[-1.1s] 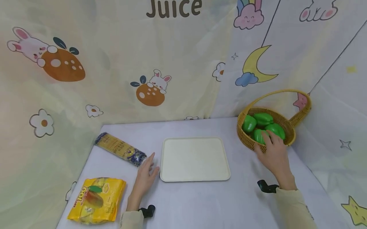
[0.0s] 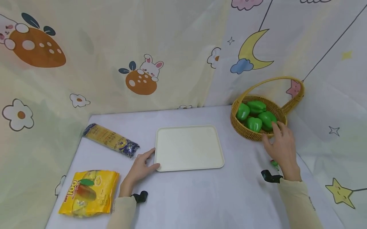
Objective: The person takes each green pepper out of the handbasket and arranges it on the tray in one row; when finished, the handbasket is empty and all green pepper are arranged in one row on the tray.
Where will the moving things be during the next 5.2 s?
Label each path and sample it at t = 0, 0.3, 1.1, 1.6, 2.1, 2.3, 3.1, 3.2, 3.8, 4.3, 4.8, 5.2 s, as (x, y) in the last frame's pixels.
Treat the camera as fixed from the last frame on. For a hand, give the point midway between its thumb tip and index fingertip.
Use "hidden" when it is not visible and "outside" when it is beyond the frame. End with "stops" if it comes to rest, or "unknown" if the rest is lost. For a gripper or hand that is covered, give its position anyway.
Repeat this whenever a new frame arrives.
right hand: (271, 129) (272, 129) (274, 114) (272, 109) (267, 106) (267, 107) (262, 96) (261, 96) (258, 98) (255, 100) (253, 102) (255, 98)

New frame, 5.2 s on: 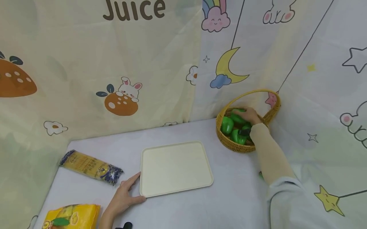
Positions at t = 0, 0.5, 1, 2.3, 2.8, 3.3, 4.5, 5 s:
green bell pepper: (238, 117) (241, 113) (245, 109) (244, 114) (234, 117) (221, 122) (174, 143) (161, 152)
right hand: (238, 109) (243, 104) (250, 100) (251, 105) (242, 108) (228, 113) (178, 137) (166, 149)

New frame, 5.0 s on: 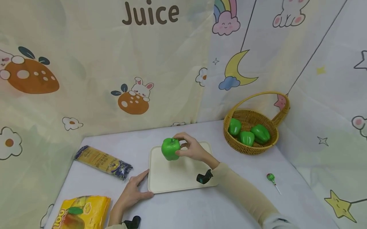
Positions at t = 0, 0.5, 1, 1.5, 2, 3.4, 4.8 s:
green bell pepper: (171, 149) (163, 157) (159, 160) (157, 159) (157, 159) (151, 159) (153, 158)
right hand: (175, 147) (167, 156) (163, 159) (161, 159) (161, 160) (147, 159) (153, 159)

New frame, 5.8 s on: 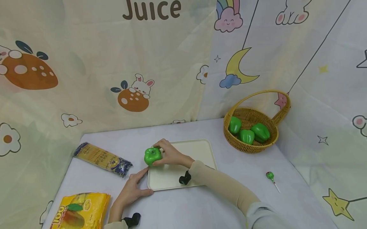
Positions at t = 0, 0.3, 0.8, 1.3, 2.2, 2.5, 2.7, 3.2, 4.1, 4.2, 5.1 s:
right hand: (153, 157) (152, 158) (152, 157) (158, 152) (194, 127) (206, 125) (215, 121) (249, 108) (266, 102) (265, 101) (241, 107)

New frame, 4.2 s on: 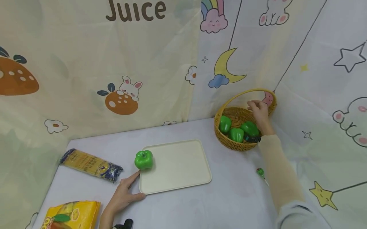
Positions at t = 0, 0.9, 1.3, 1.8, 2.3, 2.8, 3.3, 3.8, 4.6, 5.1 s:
green bell pepper: (225, 124) (225, 124) (225, 124) (225, 124) (225, 124) (225, 123) (225, 123) (228, 119) (232, 117) (231, 124)
right hand: (252, 100) (230, 106) (225, 110) (224, 113) (222, 118) (222, 118) (223, 118) (227, 113) (233, 111) (234, 120)

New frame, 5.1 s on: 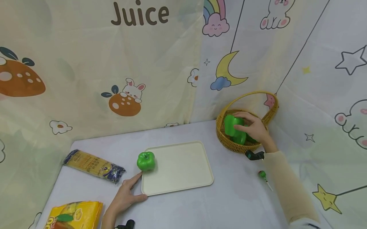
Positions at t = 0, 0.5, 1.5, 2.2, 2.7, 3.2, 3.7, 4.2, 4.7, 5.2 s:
green bell pepper: (233, 125) (222, 130) (189, 142) (172, 153) (167, 157) (167, 159) (169, 160) (170, 161) stops
right hand: (236, 121) (225, 127) (190, 142) (173, 154) (168, 159) (168, 162) (172, 163) (174, 164) (173, 162) (171, 162)

